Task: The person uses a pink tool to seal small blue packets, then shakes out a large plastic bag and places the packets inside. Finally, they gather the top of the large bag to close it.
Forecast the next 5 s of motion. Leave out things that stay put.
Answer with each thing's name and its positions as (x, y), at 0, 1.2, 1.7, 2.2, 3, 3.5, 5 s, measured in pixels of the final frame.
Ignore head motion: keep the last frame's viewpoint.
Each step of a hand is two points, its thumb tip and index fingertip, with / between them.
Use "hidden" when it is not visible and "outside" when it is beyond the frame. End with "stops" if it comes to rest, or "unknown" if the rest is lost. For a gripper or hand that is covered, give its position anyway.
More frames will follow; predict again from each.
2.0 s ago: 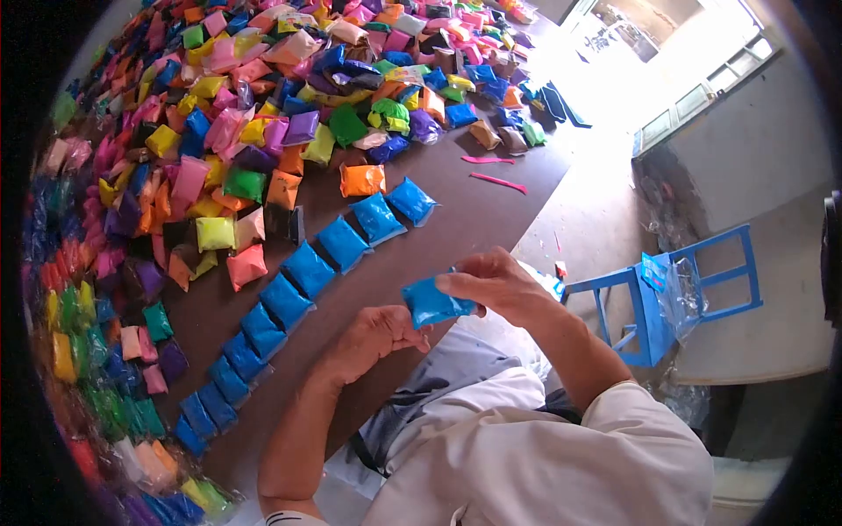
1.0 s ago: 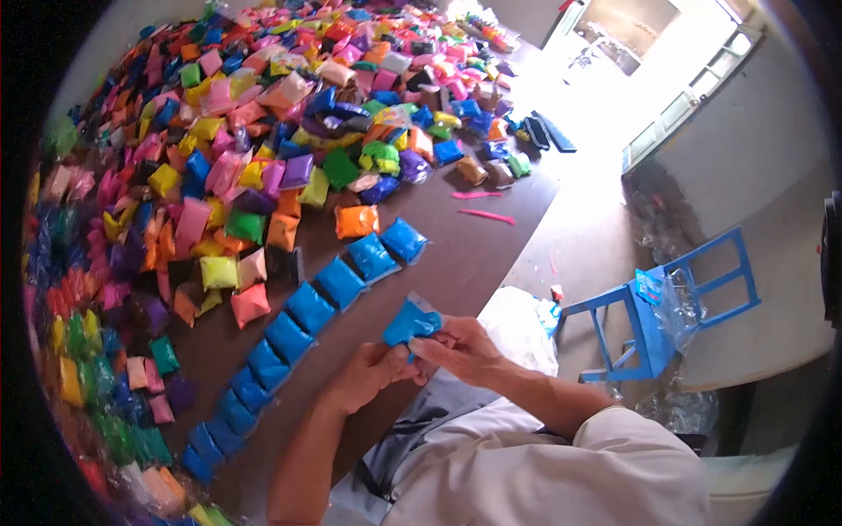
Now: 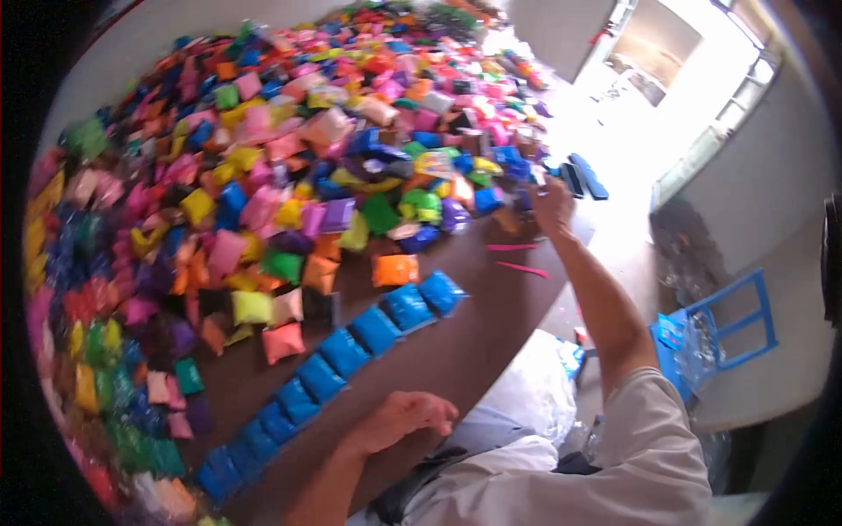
small blue clay packet: hidden hidden hidden hidden (321, 189) (349, 212) (438, 379)
left hand: (429, 405)/(441, 424) (433, 411)/(447, 423) (430, 409)/(442, 420) (433, 409)/(444, 415) (421, 395)/(444, 414) (421, 398)/(437, 411) (434, 394)/(446, 394)
right hand: (528, 183)/(540, 181) (278, 352)/(265, 346) (231, 205)/(235, 190) (299, 128)/(320, 140) (329, 196)/(332, 180) (349, 202)/(357, 200) (431, 383)/(432, 388)

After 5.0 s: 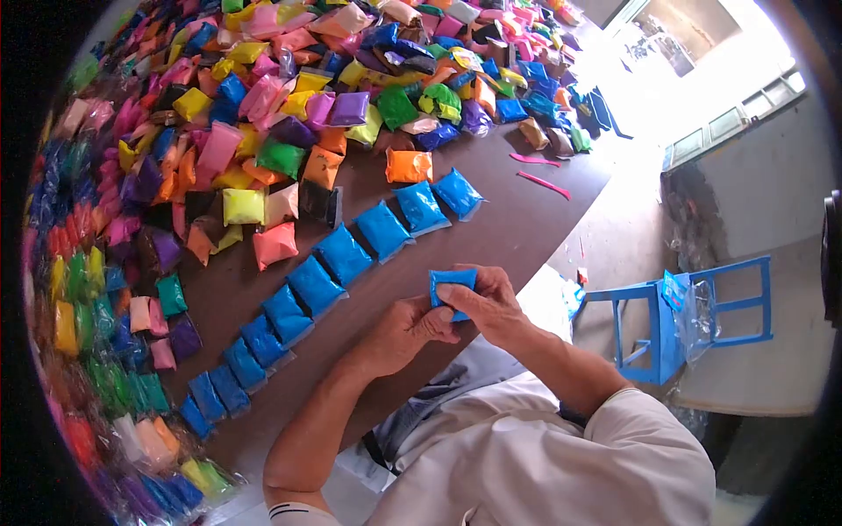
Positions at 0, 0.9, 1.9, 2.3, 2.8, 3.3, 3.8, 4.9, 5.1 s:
small blue clay packet: (453, 289) (466, 300) (452, 290) (459, 289) (455, 298) (446, 302) stops
pink plastic sculpting tool: (543, 184) (543, 184) (543, 184) (543, 184) (543, 184) (543, 184) (540, 189) (514, 282) (523, 292)
left hand: (448, 307)/(459, 310) (454, 314)/(459, 328) (432, 310)/(455, 329) (438, 305)/(457, 324) (452, 320)/(461, 325) (446, 309)/(454, 310) (442, 307)/(452, 316) (444, 310)/(453, 311) (445, 308)/(450, 321)
right hand: (444, 293)/(444, 300) (474, 251)/(457, 267) (463, 286)/(451, 276) (463, 291)/(468, 282) (458, 311)/(456, 282) (546, 215)/(548, 202) (553, 196)/(554, 194) (500, 284)/(492, 276) (514, 294)/(509, 283)

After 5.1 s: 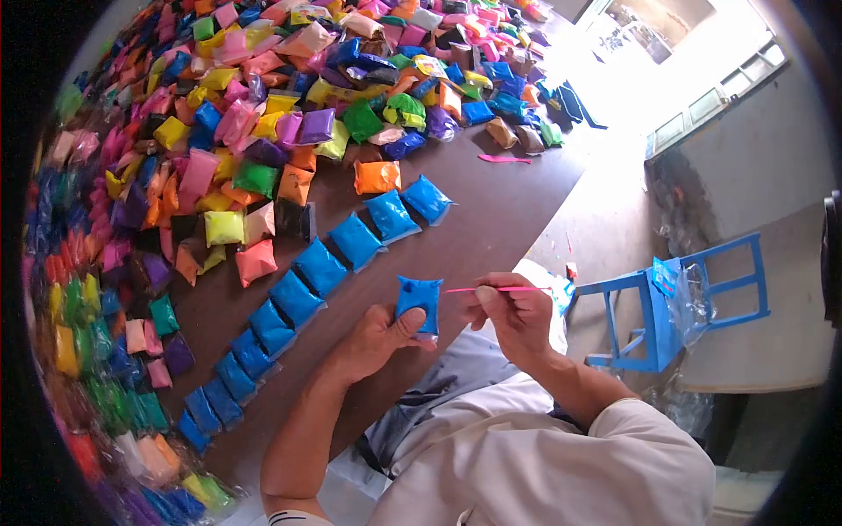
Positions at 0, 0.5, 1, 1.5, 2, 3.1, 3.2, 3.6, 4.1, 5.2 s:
small blue clay packet: (418, 302) (418, 301) (422, 306) (433, 310) (435, 311) (427, 321) (421, 323) (418, 315) (421, 319) (424, 321)
pink plastic sculpting tool: (492, 289) (484, 292) (484, 279) (510, 300) (511, 315) (478, 312) (472, 320) (468, 342) stops
left hand: (417, 312)/(426, 324) (420, 310)/(431, 315) (425, 316)/(431, 326) (444, 326)/(436, 333) (447, 328)/(437, 332) (442, 339)/(444, 328) (442, 340)/(440, 329) (437, 328)/(433, 333) (441, 330)/(433, 336) (445, 336)/(436, 332)
right hand: (482, 293)/(477, 282) (460, 297)/(459, 293) (464, 277)/(470, 278) (484, 293)/(491, 296) (481, 306)/(489, 308) (451, 315)/(452, 305) (448, 320)/(448, 312) (444, 330)/(439, 322) (445, 328)/(444, 322) (443, 333)/(444, 328)

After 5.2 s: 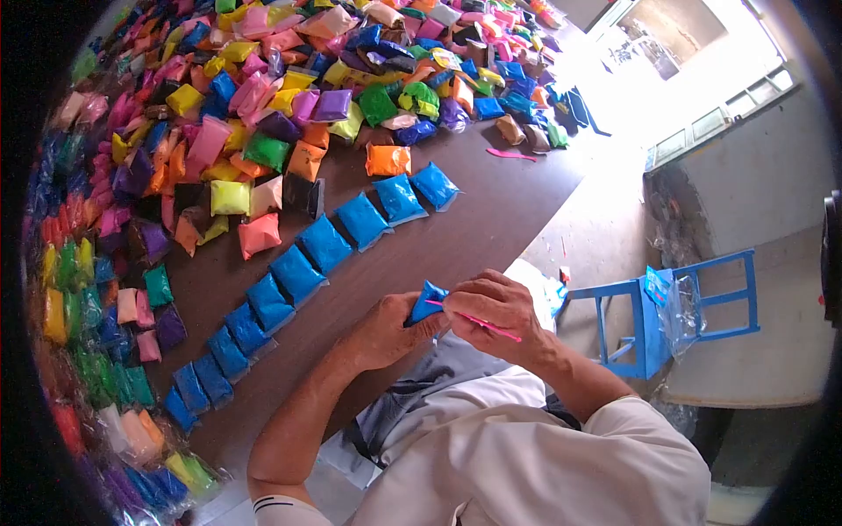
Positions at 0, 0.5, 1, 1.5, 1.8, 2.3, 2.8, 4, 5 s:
pink plastic sculpting tool: (475, 321) (467, 307) (478, 311) (480, 296) (473, 325) (487, 322) (495, 328) stops
right hand: (448, 314)/(450, 308) (455, 295)/(451, 289) (460, 306)/(461, 296) (461, 298)/(462, 288) (451, 323)/(458, 311) (462, 312)/(469, 312) (463, 314)/(475, 316) (463, 317)/(482, 317) (470, 304)/(479, 307)

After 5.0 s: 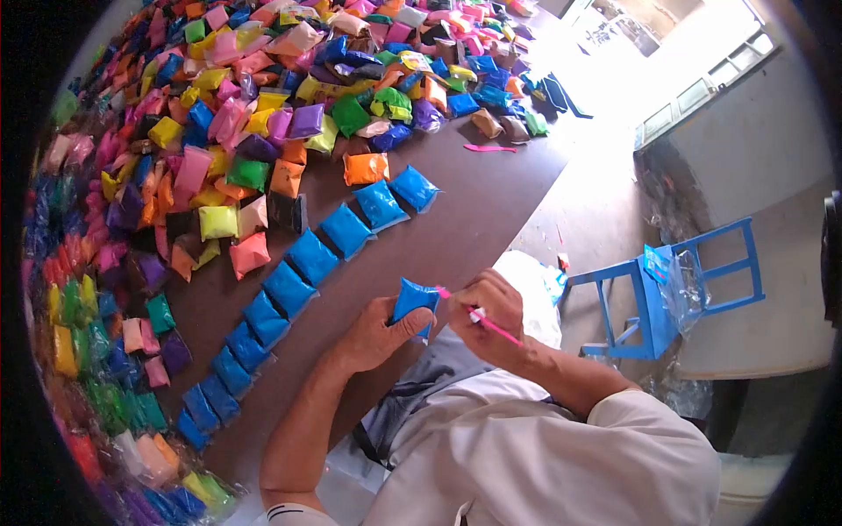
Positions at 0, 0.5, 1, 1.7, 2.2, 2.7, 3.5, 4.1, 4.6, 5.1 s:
small blue clay packet: (416, 302) (412, 303) (412, 301) (404, 297) (427, 281) (423, 272) (424, 271) (438, 261) (432, 283) (424, 298)
pink plastic sculpting tool: (482, 318) (482, 286) (487, 261) (470, 165) stops
left hand: (428, 314)/(424, 322) (421, 309)/(422, 319) (426, 310)/(424, 315) (414, 308)/(420, 317) (427, 315)/(430, 314) (418, 303)/(425, 307) (412, 294)/(426, 304) (394, 285)/(412, 307) (394, 285)/(412, 308) (407, 294)/(419, 302)
right hand: (456, 302)/(464, 304) (459, 285)/(466, 283) (466, 261)/(472, 258) (453, 262)/(445, 243) (433, 272)/(432, 274) (422, 269)/(418, 282) (431, 276)/(420, 282) (440, 262)/(440, 261) (434, 285)/(440, 287) (416, 301)/(432, 290)

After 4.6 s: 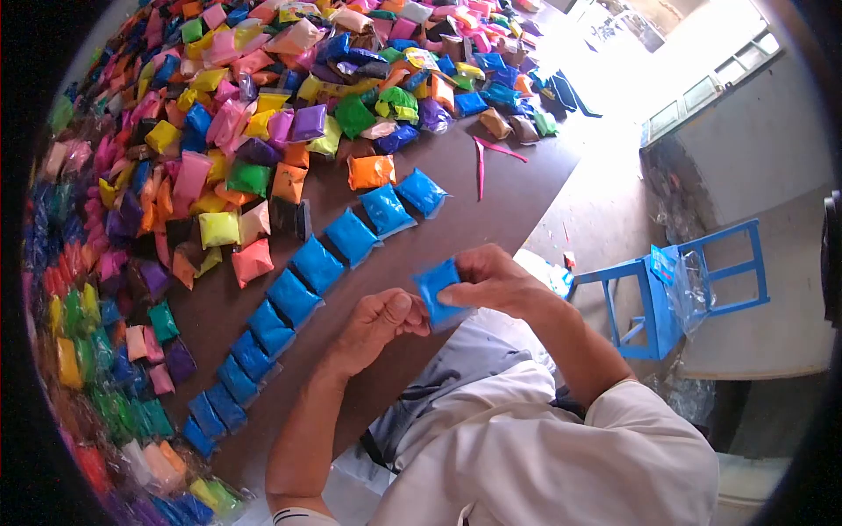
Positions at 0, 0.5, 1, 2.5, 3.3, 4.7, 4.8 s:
small blue clay packet: (441, 293) (432, 309) (432, 294) (422, 296) stops
left hand: (401, 297)/(420, 318) (415, 305)/(426, 312) (421, 316)/(427, 315) stops
right hand: (442, 296)/(449, 296) (425, 313)/(440, 300) (452, 300)/(444, 282) (456, 263)/(440, 284) (443, 271)/(442, 289) (439, 276)/(433, 281) (441, 281)/(431, 281)

